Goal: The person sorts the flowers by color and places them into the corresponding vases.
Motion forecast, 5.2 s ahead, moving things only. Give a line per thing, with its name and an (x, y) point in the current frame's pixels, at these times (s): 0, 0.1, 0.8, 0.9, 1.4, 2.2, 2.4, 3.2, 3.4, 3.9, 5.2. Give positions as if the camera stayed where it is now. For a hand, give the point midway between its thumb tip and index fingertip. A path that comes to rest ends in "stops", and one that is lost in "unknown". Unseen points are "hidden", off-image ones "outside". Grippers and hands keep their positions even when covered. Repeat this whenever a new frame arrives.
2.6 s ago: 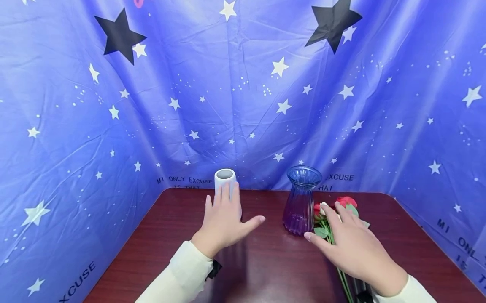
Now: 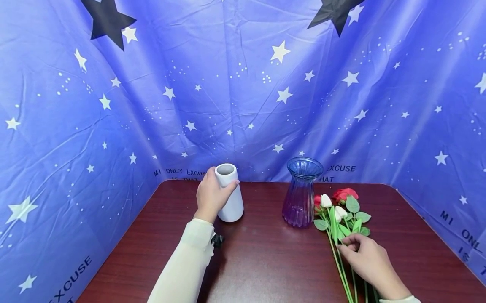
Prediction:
white tulip: (335, 233) (335, 233) (335, 233) (335, 233) (333, 235) (337, 237) (341, 239) (337, 237) (338, 234) (342, 233) (352, 236)
right hand: (347, 245) (347, 246) (344, 255) (344, 256) (345, 259) (351, 253) (354, 252) (346, 244) (346, 241) (351, 235) (363, 234)

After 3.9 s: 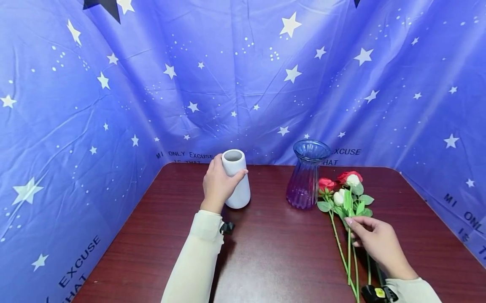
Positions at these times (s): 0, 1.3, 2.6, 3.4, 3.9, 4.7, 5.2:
white tulip: (349, 219) (359, 222) (361, 209) (350, 193) (343, 181) (331, 164) (328, 159)
right hand: (354, 219) (367, 219) (369, 207) (358, 194) (350, 183) (338, 167) (333, 163)

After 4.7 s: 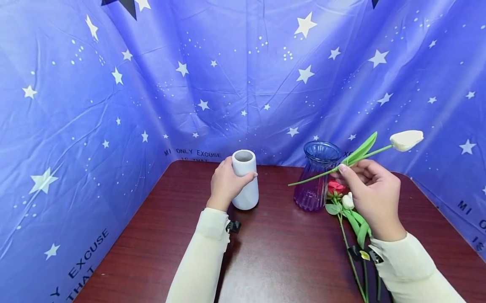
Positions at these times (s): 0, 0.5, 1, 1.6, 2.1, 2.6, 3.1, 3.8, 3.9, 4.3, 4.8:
white tulip: (344, 166) (341, 160) (338, 156) (336, 150) (330, 145) (323, 141) (317, 140) (306, 139) (305, 139) (294, 141) (287, 144)
right hand: (351, 169) (347, 164) (344, 159) (341, 153) (335, 149) (329, 144) (322, 142) (310, 142) (309, 142) (298, 142) (292, 146)

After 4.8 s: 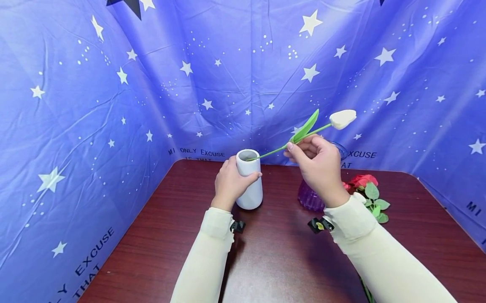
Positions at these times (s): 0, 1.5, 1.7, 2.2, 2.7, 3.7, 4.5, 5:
white tulip: (292, 143) (274, 145) (273, 146) (269, 148) (266, 148) (260, 152) (256, 153) (254, 154)
right hand: (297, 145) (279, 146) (278, 147) (275, 150) (273, 150) (266, 154) (261, 156) (260, 158)

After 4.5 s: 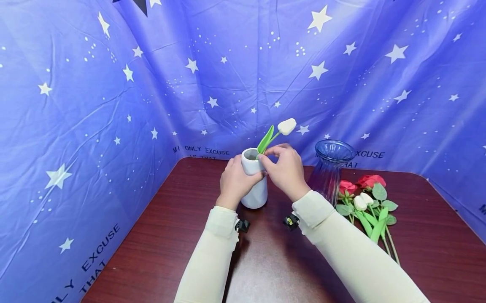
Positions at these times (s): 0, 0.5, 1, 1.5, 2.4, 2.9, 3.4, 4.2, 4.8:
right hand: (267, 156) (266, 157) (267, 157) (267, 156) (269, 160) (269, 163) (273, 170) (285, 178) (302, 188)

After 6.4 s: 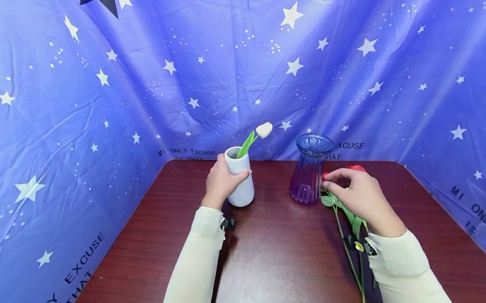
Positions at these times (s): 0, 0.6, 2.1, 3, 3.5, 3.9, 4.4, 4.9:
right hand: (331, 182) (348, 181) (365, 197) (362, 214) (361, 218) (360, 218) (360, 218) (363, 215)

